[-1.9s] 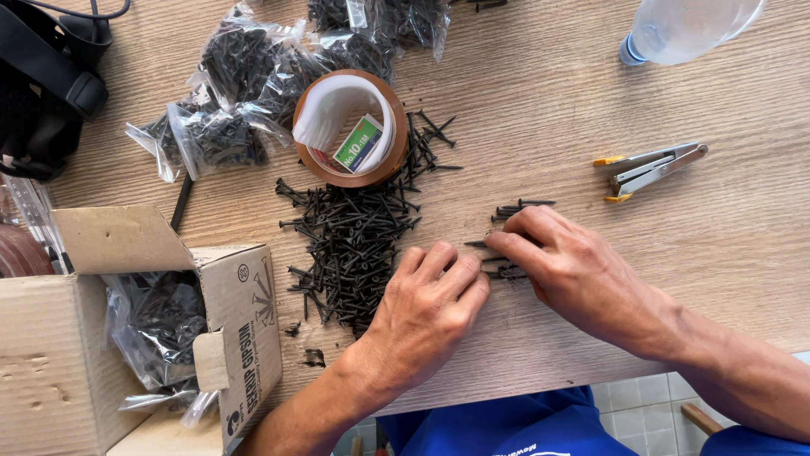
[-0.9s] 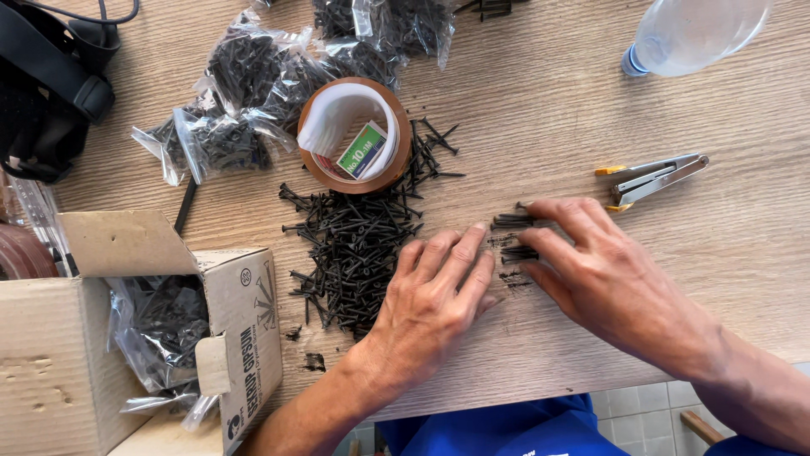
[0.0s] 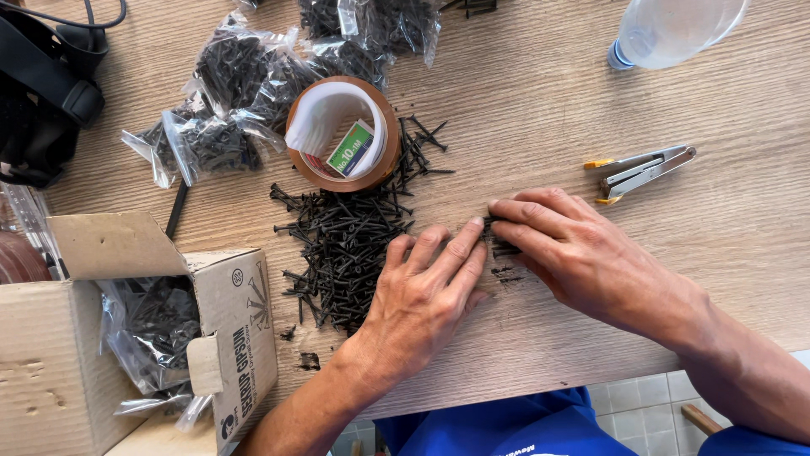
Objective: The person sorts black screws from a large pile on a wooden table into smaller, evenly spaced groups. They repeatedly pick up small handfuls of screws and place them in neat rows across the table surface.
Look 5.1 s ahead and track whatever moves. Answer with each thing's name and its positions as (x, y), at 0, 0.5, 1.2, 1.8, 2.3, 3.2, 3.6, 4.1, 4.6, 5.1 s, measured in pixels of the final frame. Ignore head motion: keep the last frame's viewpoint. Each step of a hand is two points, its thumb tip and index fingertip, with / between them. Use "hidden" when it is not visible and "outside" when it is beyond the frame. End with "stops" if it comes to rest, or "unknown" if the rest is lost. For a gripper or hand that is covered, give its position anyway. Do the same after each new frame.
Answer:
small bunch of black screws: (499, 238) (498, 242) (546, 286) (647, 292) (694, 260) (698, 26) outside outside stops
left hand: (481, 290)/(483, 246) (485, 289)/(487, 248) (555, 303)/(536, 260) (655, 297)/(650, 273) (706, 258)/(707, 245) (678, 56)/outside (733, 62)/outside (563, 208)/(559, 174) (359, 208)/(345, 186) (457, 281)/(444, 246)
right hand: (507, 257)/(492, 228) (511, 249)/(493, 228) (567, 303)/(548, 270) (661, 313)/(647, 277) (696, 296)/(685, 256) (702, 17)/(719, 9) (723, 37)/outside (557, 256)/(550, 231) (392, 289)/(392, 268) (482, 251)/(469, 235)

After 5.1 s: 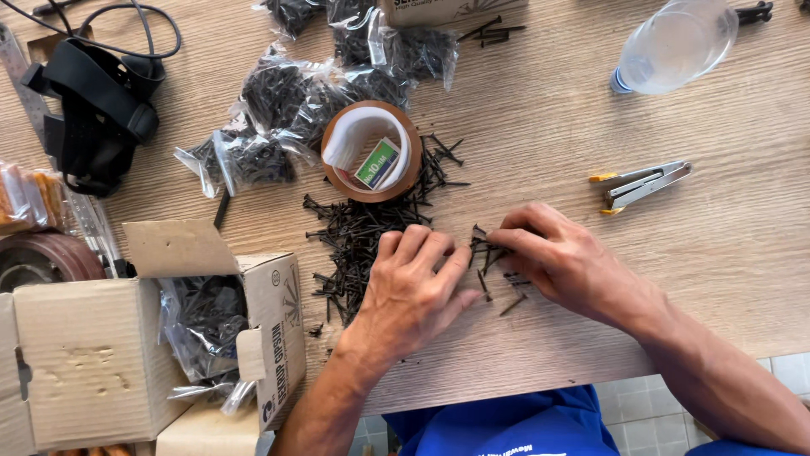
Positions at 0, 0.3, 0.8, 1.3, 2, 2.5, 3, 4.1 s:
small bunch of black screws: (491, 253) (492, 246) (497, 246) (495, 247) (499, 249) (502, 249) (507, 247) (505, 263)
left hand: (478, 284)/(467, 252) (465, 268)/(463, 248) (457, 252)/(467, 244) (465, 251)/(471, 255) (479, 319)/(453, 303) (464, 302)/(456, 308) (481, 295)/(483, 287) (487, 305)/(483, 305)
right hand: (501, 257)/(490, 242) (513, 245)/(501, 240) (520, 250)/(506, 239) (506, 249)/(500, 237) (516, 290)/(510, 281) (502, 292)/(508, 257) (535, 262)/(521, 251) (549, 280)/(521, 268)

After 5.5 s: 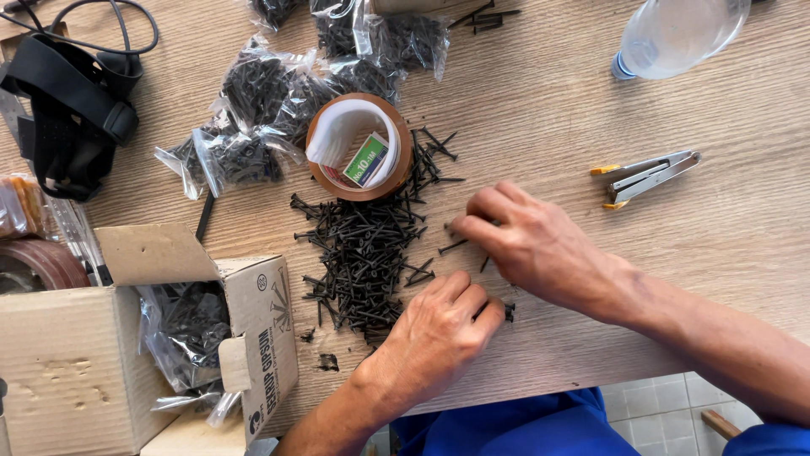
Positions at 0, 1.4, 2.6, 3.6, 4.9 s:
small bunch of black screws: (494, 279) (509, 291) (752, 178) (797, 54) (777, 56)
left hand: (484, 314)/(483, 318) (485, 291)/(490, 284) (724, 185)/(724, 176) (785, 101)/(759, 57) (414, 325)/(405, 285)
right hand: (489, 235)/(458, 228) (532, 284)/(498, 272) (755, 199)/(743, 182) (795, 88)/(799, 60) (488, 263)/(483, 240)

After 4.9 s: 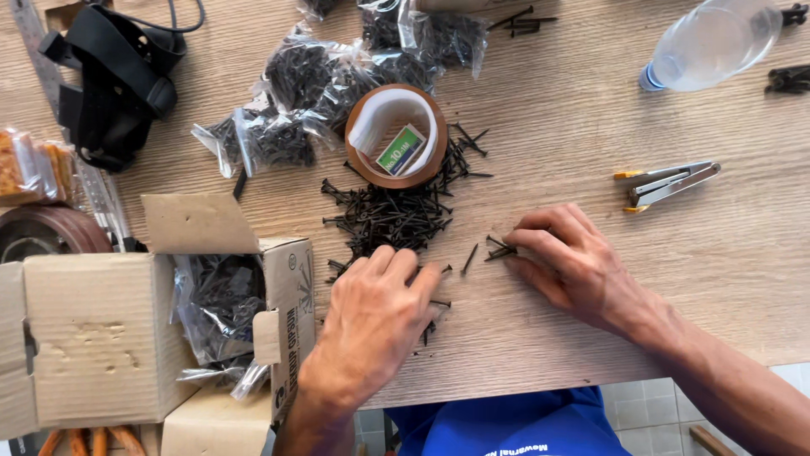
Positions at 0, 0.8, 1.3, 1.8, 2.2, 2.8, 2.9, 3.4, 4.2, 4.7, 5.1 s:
small bunch of black screws: (499, 250) (535, 260) (538, 263) (547, 260) (550, 260) (548, 263) (549, 263) (547, 261) (551, 270) (549, 245) (550, 246)
left hand: (433, 317)/(428, 278) (481, 273)/(488, 250) (484, 277)/(506, 260) (529, 296)/(520, 267) (534, 301)/(524, 263) (500, 278)/(509, 274) (503, 279)/(510, 275) (532, 292)/(533, 288) (504, 277)/(494, 261) (446, 263)/(460, 255) (435, 264)/(448, 252)
right hand: (512, 260)/(508, 237) (505, 286)/(499, 261) (558, 268)/(536, 244) (565, 271)/(558, 257) (562, 278)/(545, 268) (572, 272)/(572, 267) (566, 273)/(565, 269) (547, 271)/(544, 252) (557, 290)/(548, 251) (558, 256)/(552, 244) (539, 268)/(542, 254)

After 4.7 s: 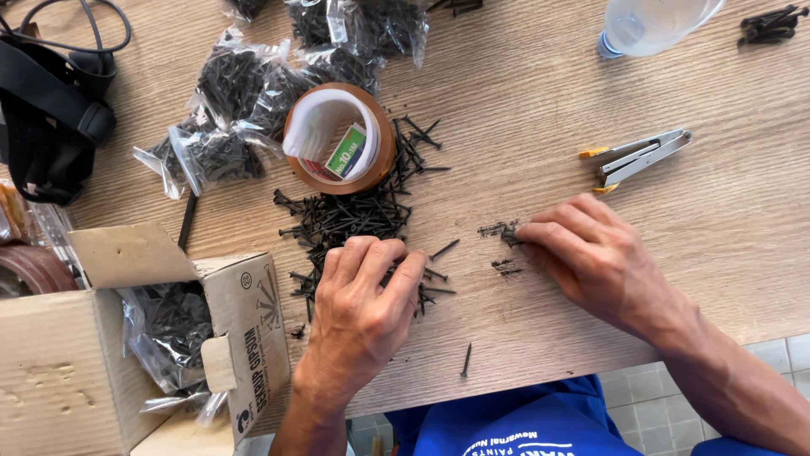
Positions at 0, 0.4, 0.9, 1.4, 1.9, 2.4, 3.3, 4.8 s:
small bunch of black screws: (511, 236) (509, 238) (509, 238) (482, 262) (470, 268) (472, 268) (520, 240) (518, 252)
left hand: (405, 265)/(418, 256) (392, 268)/(404, 254) (392, 278)/(399, 265) (434, 283)/(430, 288) (442, 300)/(444, 293) (410, 301)/(413, 304) (410, 315)/(408, 304) (413, 312)/(412, 302)
right hand: (525, 245)/(519, 233) (505, 261)/(507, 246) (462, 286)/(447, 273) (472, 296)/(472, 262) (464, 283)/(460, 268) (467, 280)/(465, 262) (463, 373)/(447, 325) (508, 277)/(507, 268)

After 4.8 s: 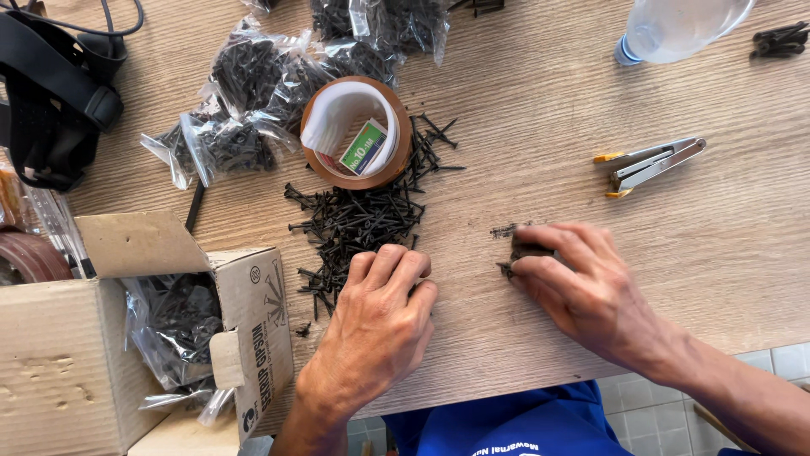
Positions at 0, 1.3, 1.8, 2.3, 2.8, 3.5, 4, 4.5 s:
small bunch of black screws: (529, 252) (736, 160) (738, 127) outside (803, 102) stops
small bunch of black screws: hidden hidden hidden hidden hidden (492, 225) (510, 223) (519, 226)
left hand: (422, 310)/(422, 299) (709, 177)/(726, 160) (717, 149)/(736, 110) (763, 148)/(769, 104) (362, 212)/(354, 188) (428, 256)/(439, 237) (482, 250)/(488, 245) (487, 261)/(486, 264)
right hand: (519, 277)/(517, 268) (749, 156)/(743, 147) (752, 125)/(751, 114) (771, 137)/(800, 90) (456, 261)/(442, 232) (505, 252)/(499, 224) (532, 245)/(533, 236) (538, 249)/(530, 217)

